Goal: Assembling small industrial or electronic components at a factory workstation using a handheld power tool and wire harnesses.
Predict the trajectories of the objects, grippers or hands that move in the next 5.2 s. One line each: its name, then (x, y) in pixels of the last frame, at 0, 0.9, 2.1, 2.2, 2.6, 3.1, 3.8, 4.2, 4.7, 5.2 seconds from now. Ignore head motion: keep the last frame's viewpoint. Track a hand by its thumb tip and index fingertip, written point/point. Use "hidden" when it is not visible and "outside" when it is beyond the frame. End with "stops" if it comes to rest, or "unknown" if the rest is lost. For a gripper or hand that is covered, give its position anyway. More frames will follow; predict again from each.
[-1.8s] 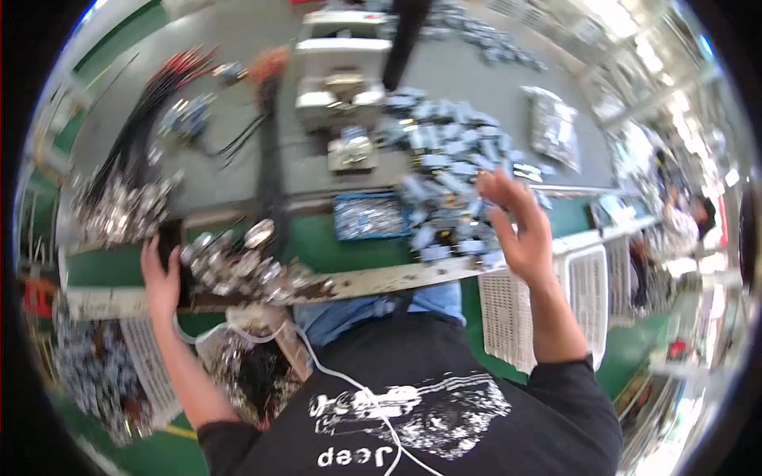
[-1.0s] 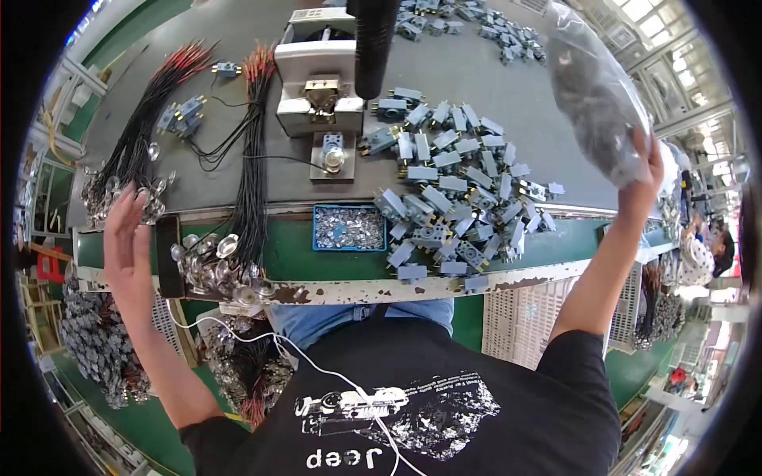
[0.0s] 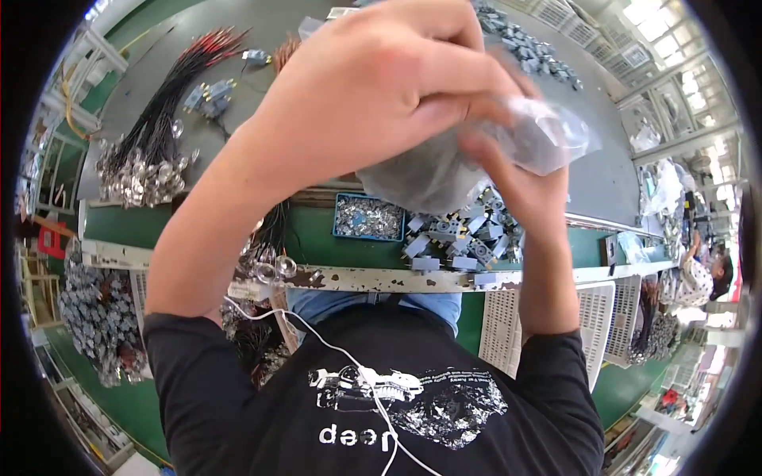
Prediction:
clear plastic bag of springs: (446, 161) (558, 161) (564, 95) (551, 111) (518, 109) (532, 98) (519, 116) stops
left hand: (489, 85)/(530, 99) (445, 236)/(481, 230) (575, 41)/(574, 31) (576, 70)/(571, 54) (562, 64)/(545, 56) (579, 55)/(563, 46) (529, 62)/(508, 62) (508, 86)/(509, 75) (520, 85)/(497, 70) (516, 59)/(500, 53)
right hand: (471, 149)/(487, 73) (613, 109)/(596, 67) (591, 146)/(590, 137) (614, 152)/(619, 141) (517, 89)/(528, 78) (530, 69)/(536, 64) (520, 79)/(521, 78) (533, 77)/(529, 74) (529, 75)/(537, 80) (515, 68)/(535, 83)

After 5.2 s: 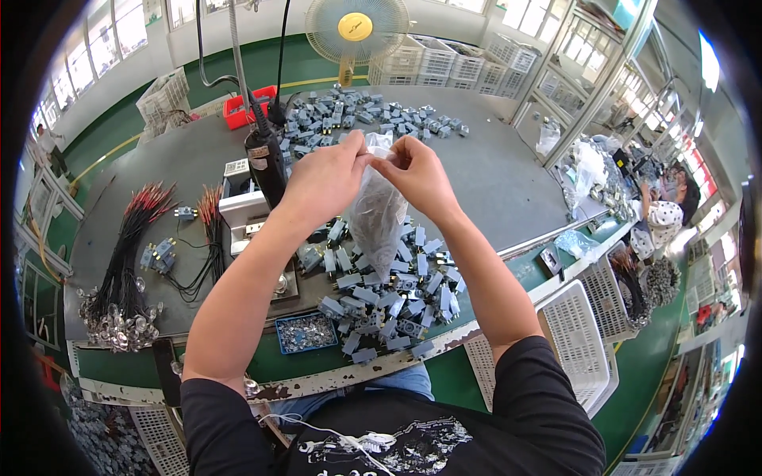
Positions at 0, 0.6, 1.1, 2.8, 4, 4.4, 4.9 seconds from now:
clear plastic bag of springs: (379, 212) (380, 194) (409, 191) (401, 198) (400, 196) (398, 186) (392, 192)
left hand: (365, 158)/(353, 158) (376, 133)/(379, 130) (424, 166)/(394, 153) (399, 169)/(391, 173) (398, 156)/(386, 166) stops
right hand: (372, 162)/(395, 165) (406, 143)/(393, 123) (409, 126)/(415, 133) (385, 146)/(392, 147) (384, 140)/(391, 141) (390, 132)/(404, 134) (375, 142)/(390, 145)

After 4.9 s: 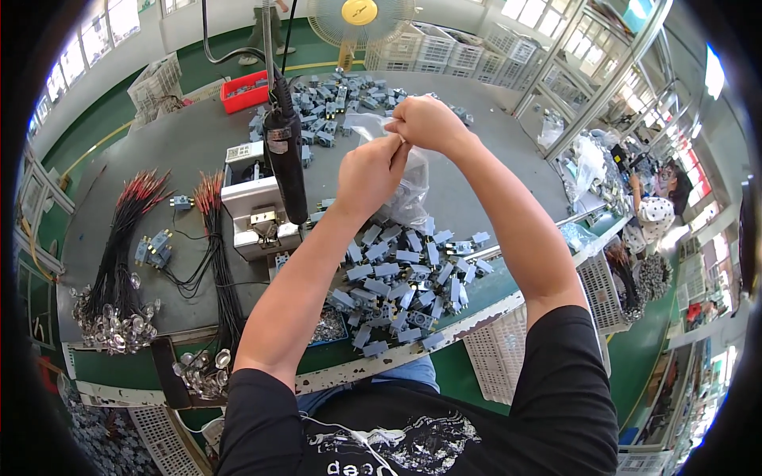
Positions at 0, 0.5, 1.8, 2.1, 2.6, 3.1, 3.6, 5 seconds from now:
clear plastic bag of springs: (405, 181) (401, 151) (390, 199) (370, 210) (430, 193) (397, 209) (394, 211) (320, 276)
bundle of black wires with red tips and metal caps: (224, 280) (224, 280) (224, 280) (224, 280) (228, 306) (211, 306) (210, 293) (210, 293)
single black wire with round metal cap: (250, 282) (250, 282) (250, 282) (250, 282) (250, 282) (240, 294) (255, 298) hidden
left hand: (409, 146)/(396, 152) (429, 170)/(417, 157) (433, 74)/(410, 76) (282, 60)/(271, 60) (239, 326)/(204, 322) (220, 328)/(195, 314) (242, 295)/(237, 290) (225, 330)/(252, 328)
right hand: (388, 128)/(402, 132) (404, 116)/(410, 113) (380, 251)/(447, 216) (368, 272)/(378, 229) (446, 282)/(432, 243) (446, 293)/(419, 254) (442, 291)/(413, 254) (404, 288)/(387, 256)

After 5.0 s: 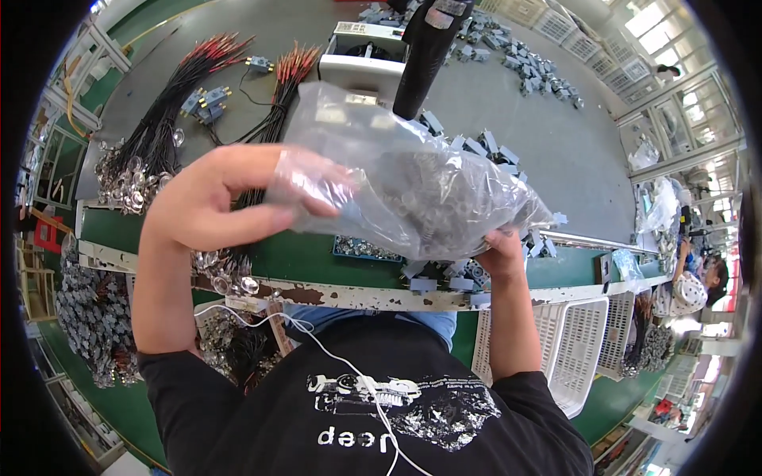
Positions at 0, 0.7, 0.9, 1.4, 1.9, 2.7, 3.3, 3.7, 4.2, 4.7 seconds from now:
clear plastic bag of springs: (411, 184) (395, 204) (392, 202) (375, 214) (366, 213) (368, 207) (375, 208) (380, 212) (381, 206) (393, 204)
left hand: (281, 209)/(322, 216) (271, 227)/(310, 225) (271, 236)/(319, 228) (306, 252)/(322, 205) (304, 244)/(324, 195) (285, 234)/(310, 202) (273, 226)/(310, 212) (275, 225)/(291, 217) (287, 227)/(315, 221) (287, 220)/(309, 210)
right hand: (481, 233)/(471, 194) (470, 238)/(464, 188) (468, 230)/(466, 180) (451, 225)/(449, 177) (435, 226)/(434, 181) (437, 210)/(437, 172) (447, 213)/(444, 173) (456, 216)/(452, 175) (461, 208)/(462, 169) (473, 205)/(474, 167)

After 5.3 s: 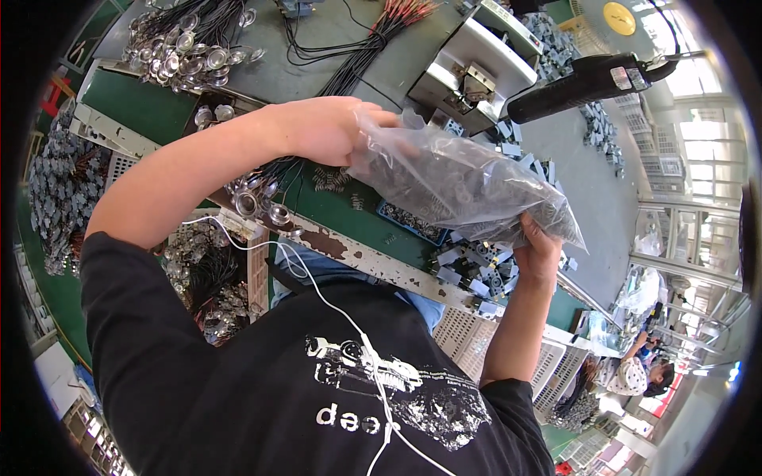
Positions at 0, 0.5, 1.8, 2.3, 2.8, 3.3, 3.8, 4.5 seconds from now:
clear plastic bag of springs: (462, 182) (464, 171) (453, 171) (463, 176) (474, 184) (480, 185) (473, 174) (485, 191)
left hand: (361, 160)/(411, 138) (378, 167)/(419, 131) (365, 158)/(394, 133) (363, 131)/(392, 119) (362, 118)/(383, 102) (347, 125)/(384, 108) (367, 139)/(405, 136) (358, 129)/(401, 124)
right hand: (521, 217)/(531, 184) (522, 211)/(532, 178) (509, 207)/(521, 177) (527, 220)/(535, 190) (537, 236)/(546, 207) (544, 242)/(548, 212) (533, 225)/(539, 195) (547, 247)/(551, 217)

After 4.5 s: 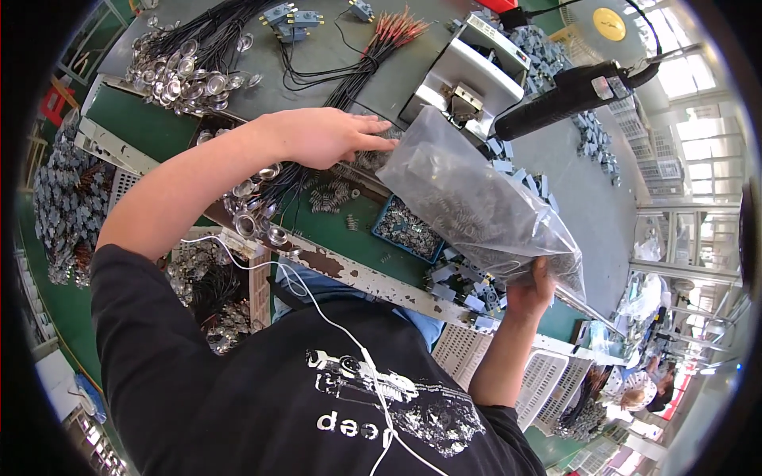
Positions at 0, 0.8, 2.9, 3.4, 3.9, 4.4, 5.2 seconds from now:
clear plastic bag of springs: (479, 208) (550, 176) (640, 248) (633, 268) (642, 265) (642, 265) hidden
left hand: (353, 152)/(394, 145) (443, 198)/(473, 144) (330, 116)/(351, 88) (329, 139)/(343, 116) (276, 116)/(293, 92) (203, 120)/(215, 85) (204, 97)/(223, 72)
right hand: (540, 260)/(544, 230) (559, 256)/(553, 223) (645, 259)/(652, 260) (626, 264)/(632, 291) (615, 270)/(628, 272) (600, 252)/(619, 233) (506, 169)/(519, 121)

